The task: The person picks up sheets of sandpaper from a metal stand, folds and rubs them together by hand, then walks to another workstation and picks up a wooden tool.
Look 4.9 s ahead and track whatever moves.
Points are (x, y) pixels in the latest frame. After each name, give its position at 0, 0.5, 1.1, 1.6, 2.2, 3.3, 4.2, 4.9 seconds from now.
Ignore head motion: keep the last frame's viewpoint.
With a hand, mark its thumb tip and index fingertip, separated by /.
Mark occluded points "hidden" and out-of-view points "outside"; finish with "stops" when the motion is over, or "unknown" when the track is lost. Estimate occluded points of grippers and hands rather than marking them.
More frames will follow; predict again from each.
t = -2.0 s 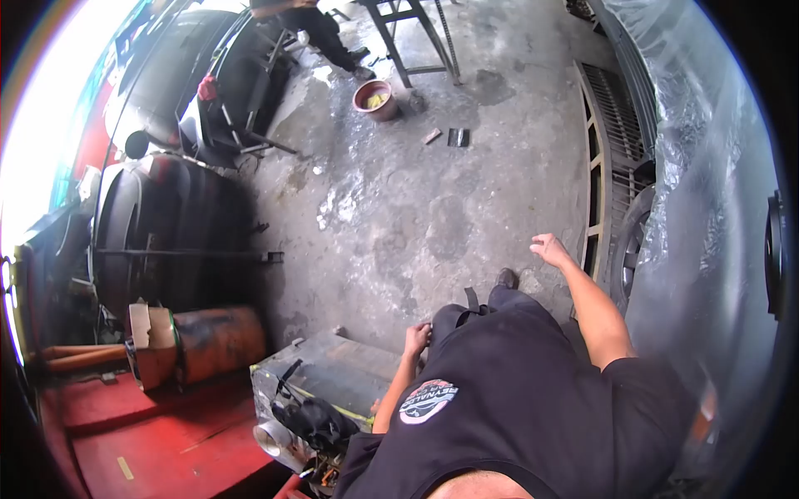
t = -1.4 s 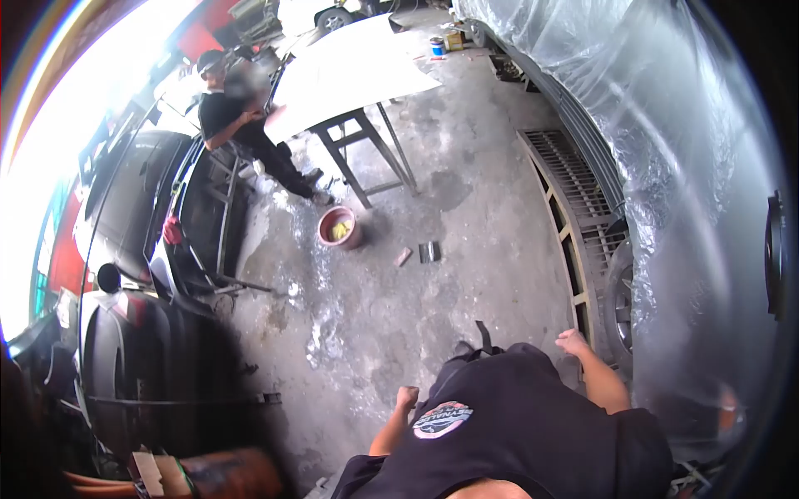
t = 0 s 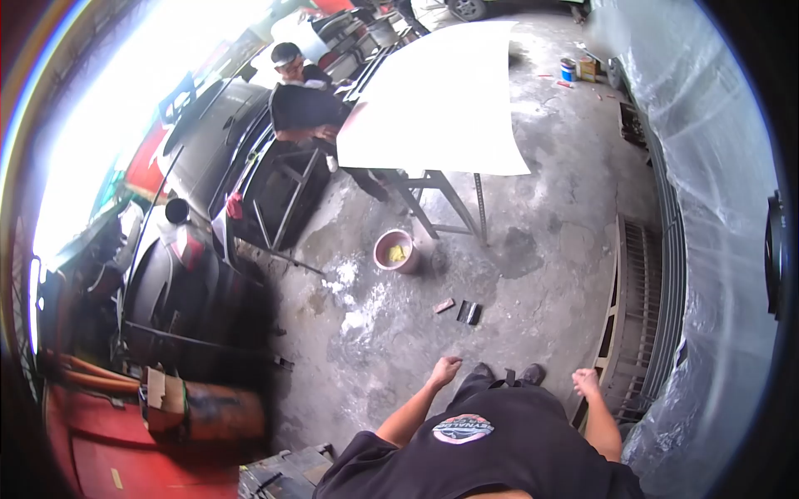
left hand: (460, 362)/(461, 360) (434, 380)/(438, 380) (415, 386)/(419, 386) (418, 369)/(421, 370) (503, 299)/(504, 306) (553, 159)/(553, 166) (557, 82)/(555, 90) (535, 62)/(536, 66)
right hand: (573, 374)/(574, 374) (570, 366)/(570, 365) (524, 359)/(527, 350) (533, 348)/(537, 342) (622, 282)/(620, 284) (623, 131)/(624, 135) (592, 65)/(592, 69) (565, 38)/(567, 42)

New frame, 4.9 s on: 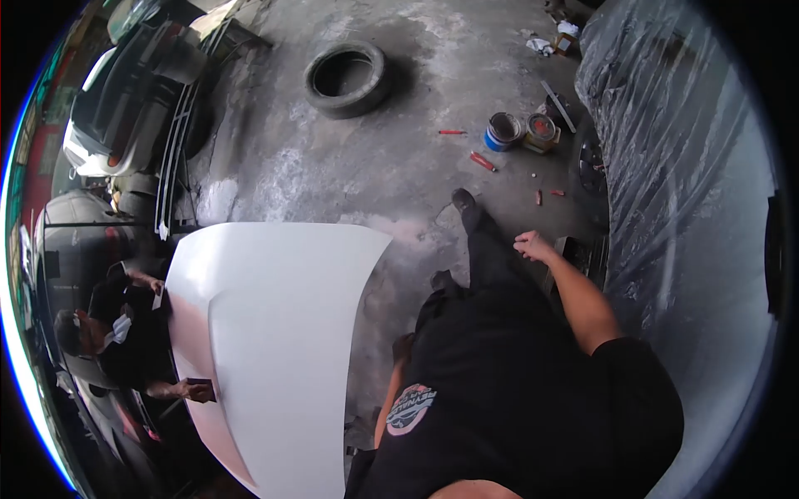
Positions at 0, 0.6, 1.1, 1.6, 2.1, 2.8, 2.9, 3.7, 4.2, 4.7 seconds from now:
square light grey sheet: hidden hidden (163, 231) (163, 231) (163, 231) (163, 231) (163, 231) (147, 225) (124, 199) (122, 172)
rectangular darker grey sheet: hidden hidden hidden hidden hidden hidden hidden (146, 218) (127, 179) (125, 155)
left hand: (413, 334)/(414, 332) (439, 285)/(439, 286) (445, 263)/(448, 261) (403, 218)/(407, 218) (300, 196)/(306, 196) (172, 203)/(176, 203) (171, 216)/(175, 216) (147, 228)/(148, 229) (125, 204)/(126, 205) (126, 168)/(125, 175)
right hand: (516, 246)/(517, 239) (450, 117)/(448, 119) (422, 134)/(422, 138) (244, 160)/(240, 164) (300, 77)/(303, 77) (164, 120)/(168, 119) (175, 120)/(180, 119) (140, 186)/(140, 187) (126, 174)/(128, 172) (125, 149)/(127, 150)

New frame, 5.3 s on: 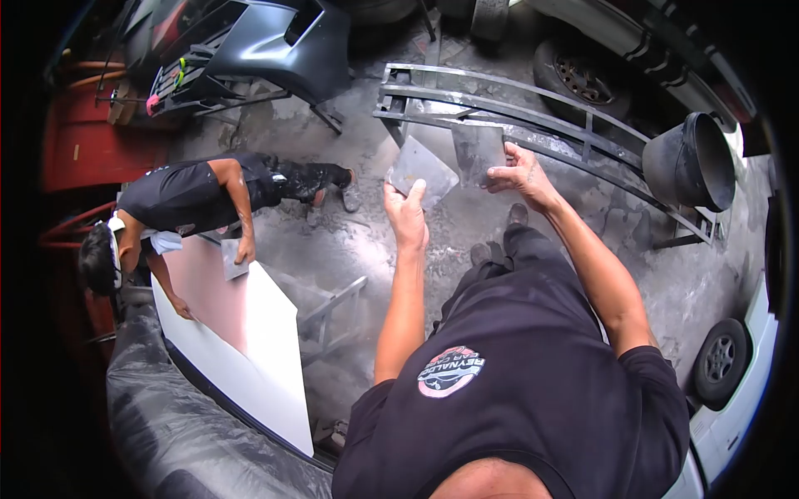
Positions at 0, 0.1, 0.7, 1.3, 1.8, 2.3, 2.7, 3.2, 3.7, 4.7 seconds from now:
square light grey sheet: (423, 171) (410, 188) (492, 220) (673, 205) (684, 203) (698, 211) (671, 199) (634, 199) (570, 248) (412, 315)
rectangular darker grey sheet: (478, 155) (495, 158) (543, 189) (670, 228) (700, 233) (705, 236) (695, 229) (676, 218) (620, 213) (419, 279)
left hand: (425, 182)/(408, 164) (413, 198)/(395, 180) (489, 209)/(478, 192) (673, 212)/(672, 204) (684, 193)/(681, 180) (698, 221)/(698, 211) (663, 169)/(665, 170) (624, 182)/(623, 168) (563, 240)/(554, 225) (400, 311)/(401, 304)
right hand: (491, 172)/(486, 156) (498, 184)/(494, 161) (545, 198)/(542, 181) (671, 236)/(662, 225) (704, 240)/(696, 227) (702, 247)/(697, 236) (699, 234)/(695, 223) (681, 229)/(675, 211) (631, 227)/(621, 212) (435, 282)/(425, 273)

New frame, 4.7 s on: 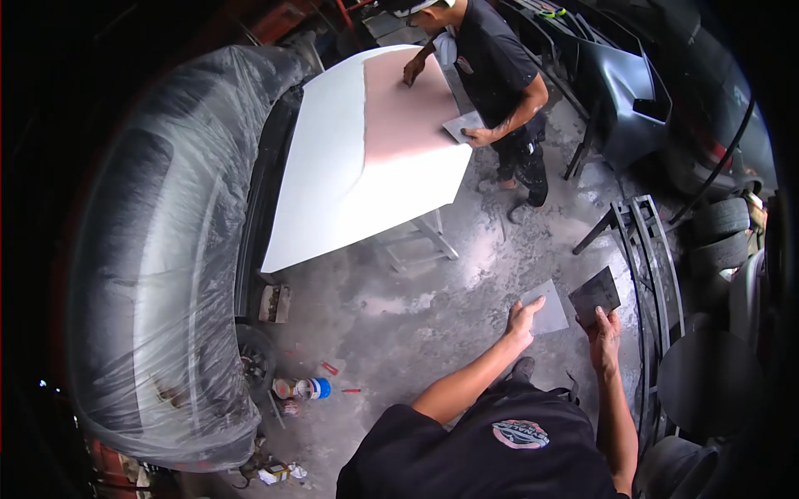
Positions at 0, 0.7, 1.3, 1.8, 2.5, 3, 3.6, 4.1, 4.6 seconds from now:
square light grey sheet: (544, 308) (537, 312) (527, 284) (553, 293) (577, 312) (588, 309) (598, 303) (591, 313) (596, 316)
rectangular darker grey sheet: (594, 296) (587, 303) (596, 309) (607, 317) (615, 325) (609, 330) (610, 328) (632, 329) (634, 325)
left hand: (543, 296)/(544, 294) (529, 298)/(529, 296) (510, 285)/(521, 268) (543, 284)/(549, 274) (574, 302)/(576, 294) (592, 317)/(593, 307) (597, 316)/(597, 306) (583, 293)/(592, 292) (595, 308)/(597, 297)
right hand: (602, 308)/(599, 298) (594, 315)/(589, 307) (598, 317)/(600, 303) (609, 328)/(610, 314) (615, 338)/(615, 325) (610, 352)/(614, 330) (625, 348)/(625, 333) (637, 345)/(642, 348) (635, 343)/(641, 335)

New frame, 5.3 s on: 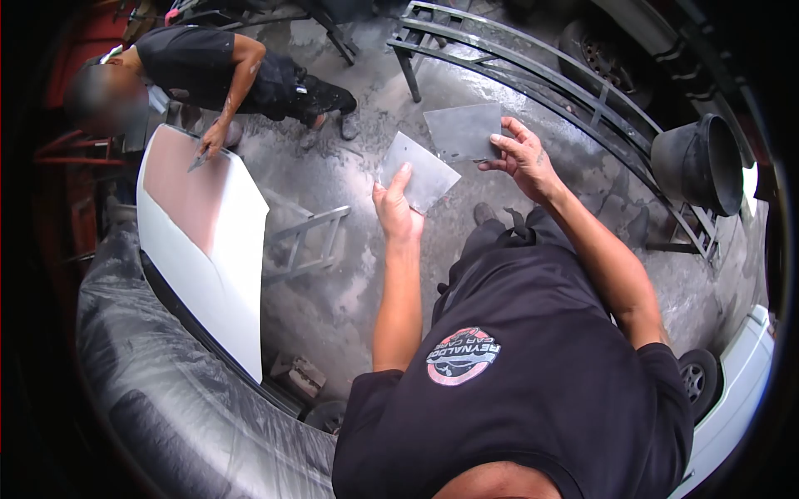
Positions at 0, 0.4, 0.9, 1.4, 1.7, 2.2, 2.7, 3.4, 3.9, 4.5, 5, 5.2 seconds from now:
square light grey sheet: (419, 172) (418, 172) (417, 174) (444, 172) (444, 162) (447, 160) (468, 152) (597, 146) (691, 158) (625, 129) (583, 272) (597, 271)
rectangular darker grey sheet: (464, 132) (467, 132) (477, 134) (473, 129) (479, 126) (471, 115) (505, 154) (624, 153) (695, 151) (632, 137) hidden hidden
left hand: (408, 166)/(403, 153) (402, 167)/(400, 155) (404, 171)/(400, 157) (442, 162)/(435, 151) (448, 156)/(442, 144) (445, 150)/(439, 142) (465, 139)/(458, 132) (596, 151)/(599, 150) (697, 159)/(685, 150) (625, 118)/(622, 111) (581, 255)/(574, 262) (601, 259)/(595, 267)
right hand: (494, 135)/(489, 123) (495, 135)/(494, 120) (494, 140)/(491, 118) (488, 140)/(482, 113) (491, 131)/(486, 104) (485, 120)/(478, 97) (511, 154)/(502, 139) (622, 184)/(625, 162) (692, 181)/(694, 154) (731, 150)/(728, 139) (689, 147)/(686, 129) (680, 160)/(678, 138)

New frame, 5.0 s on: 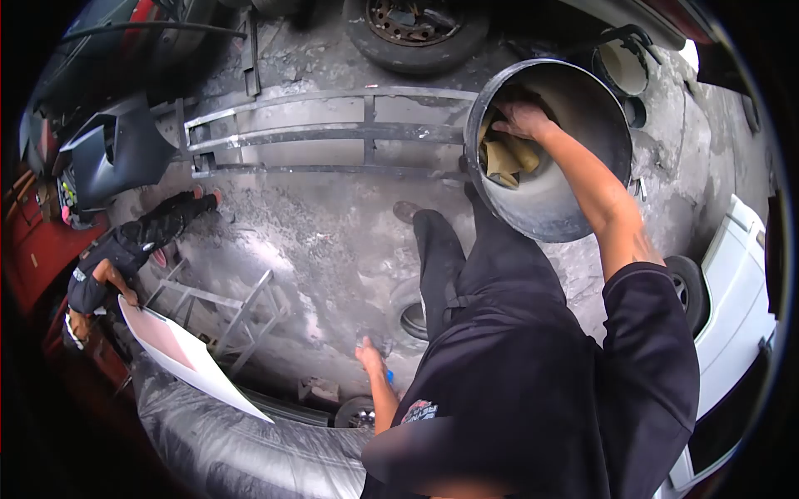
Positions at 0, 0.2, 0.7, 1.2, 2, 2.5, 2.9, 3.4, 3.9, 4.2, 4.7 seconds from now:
square light grey sheet: (373, 346) (381, 346) (402, 346) (457, 379) (449, 421) (445, 432) (435, 438) (437, 423) (434, 426) (424, 419) (395, 424)
rectangular darker grey sheet: hidden hidden hidden (453, 378) (447, 421) (441, 433) (433, 439) (435, 424) (433, 426) (423, 418) (393, 423)
left hand: (364, 335)/(367, 336) (374, 341)/(379, 342) (399, 348)/(397, 342) (446, 383)/(444, 378) (441, 426)/(438, 420) (443, 438)/(438, 430) (438, 444)/(436, 431) (438, 427)/(425, 423) (431, 435)/(420, 421) (423, 429)/(413, 411) (397, 434)/(390, 414)
right hand: (498, 128)/(489, 96) (503, 139)/(495, 104) (521, 135)/(509, 127) (510, 132)/(501, 122) (489, 304)/(467, 282) (465, 441)/(434, 453) (466, 451)/(425, 444) (465, 471)/(429, 445) (456, 434)/(427, 434) (444, 430)/(421, 438) (409, 428)/(392, 434)

